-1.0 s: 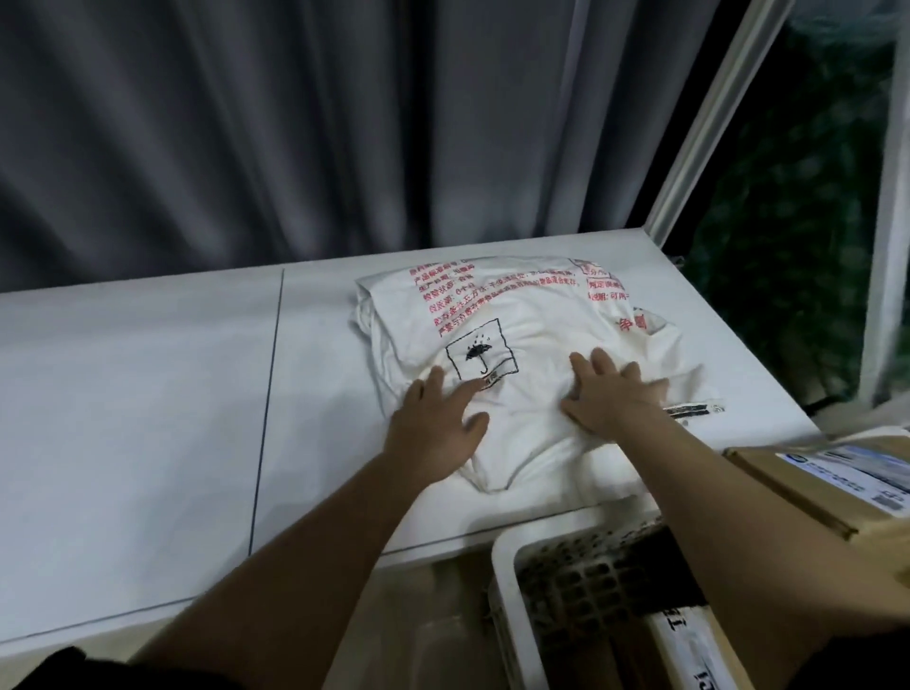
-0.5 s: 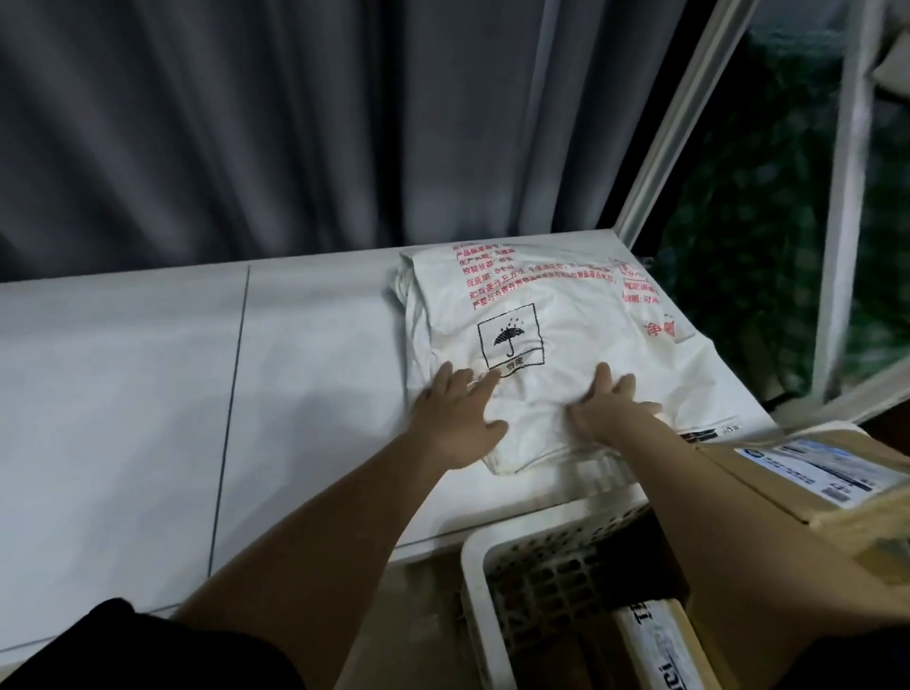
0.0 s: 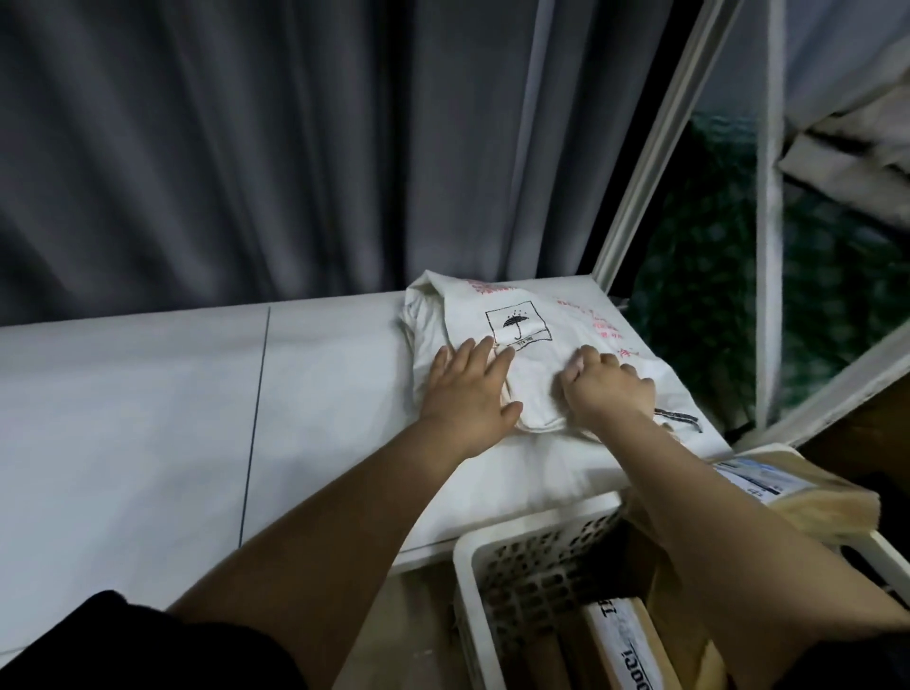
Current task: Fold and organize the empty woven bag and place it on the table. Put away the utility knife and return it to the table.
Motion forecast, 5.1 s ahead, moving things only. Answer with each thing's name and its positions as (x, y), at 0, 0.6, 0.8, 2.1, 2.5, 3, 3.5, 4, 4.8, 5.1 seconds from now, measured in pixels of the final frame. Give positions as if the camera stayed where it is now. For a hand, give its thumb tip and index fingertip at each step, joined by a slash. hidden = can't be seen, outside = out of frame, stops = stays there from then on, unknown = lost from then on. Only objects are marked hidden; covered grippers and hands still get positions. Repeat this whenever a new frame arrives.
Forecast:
white woven bag with printed markings: (540, 356) (540, 371) (528, 328) stops
left hand: (518, 396)/(509, 336) (427, 433)/(419, 391) (296, 534)/(308, 497) outside outside outside outside unknown
right hand: (578, 361)/(587, 354) (544, 393)/(552, 369) (553, 482)/(522, 448) outside outside outside outside unknown

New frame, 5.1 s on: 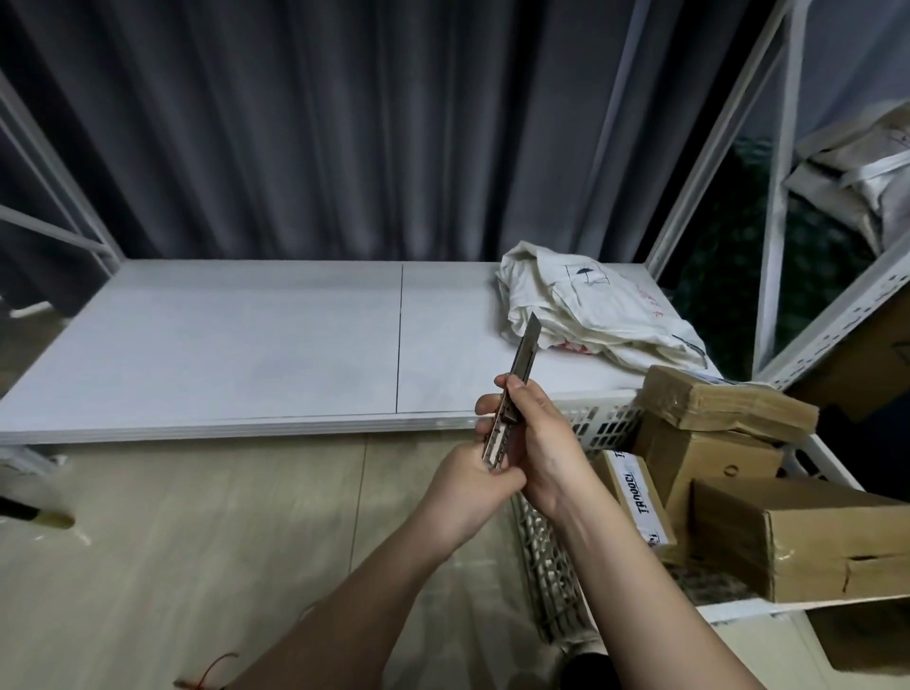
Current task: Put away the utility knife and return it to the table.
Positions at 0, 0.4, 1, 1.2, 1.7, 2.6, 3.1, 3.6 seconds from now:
metal utility knife: (512, 394) (497, 391) (499, 385) (515, 385) (498, 393) (476, 414) (474, 383) (479, 364)
left hand: (519, 475)/(521, 479) (504, 465)/(510, 466) (504, 432)/(484, 460) (489, 423)/(506, 445) (486, 427)/(497, 448) (475, 431)/(490, 443) (479, 399)/(472, 387) (476, 380)/(479, 381)
right hand: (505, 376)/(497, 382) (478, 393)/(470, 372) (469, 404)/(476, 363) (485, 395)/(497, 355) (474, 397)/(467, 406) (459, 424)/(453, 431) (467, 386)/(472, 389) (476, 372)/(480, 370)

